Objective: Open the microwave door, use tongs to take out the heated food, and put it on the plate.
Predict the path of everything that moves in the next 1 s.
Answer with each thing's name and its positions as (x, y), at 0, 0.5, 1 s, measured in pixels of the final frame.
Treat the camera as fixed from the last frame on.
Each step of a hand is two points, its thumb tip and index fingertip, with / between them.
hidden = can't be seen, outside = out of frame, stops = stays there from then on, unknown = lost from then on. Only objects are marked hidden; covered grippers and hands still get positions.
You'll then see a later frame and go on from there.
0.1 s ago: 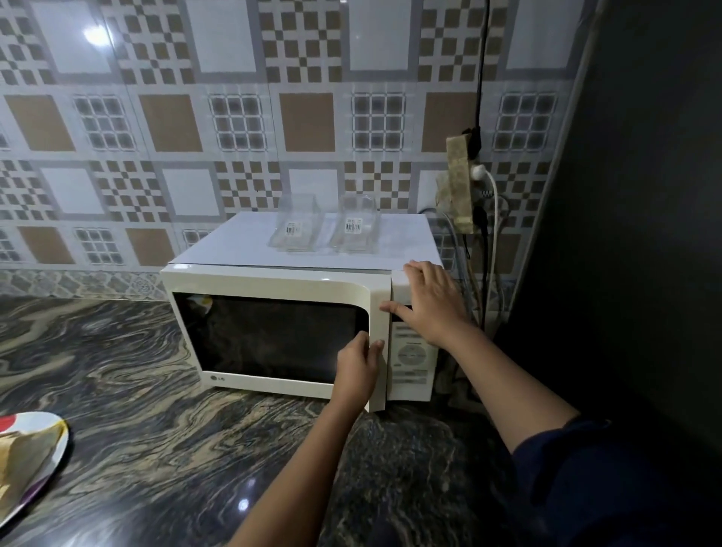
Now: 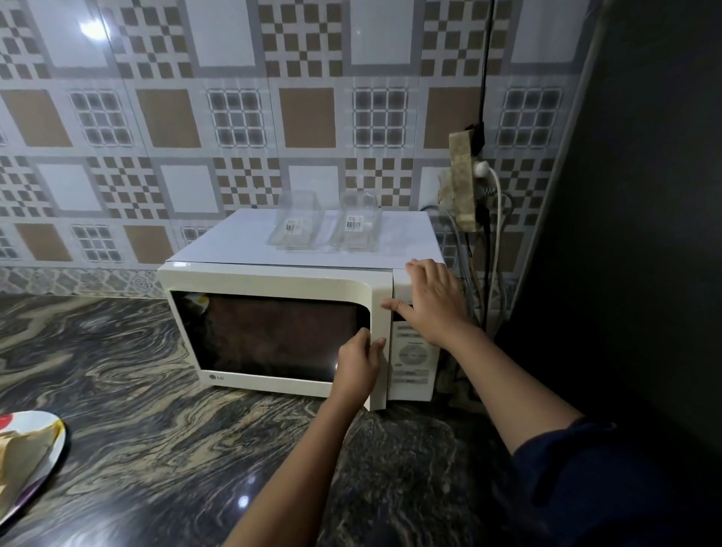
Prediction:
left hand: (379, 338)/(368, 355) (381, 333)/(379, 344) (368, 362)/(375, 342)
right hand: (381, 298)/(406, 261) (383, 295)/(408, 263) (398, 318)/(412, 267)

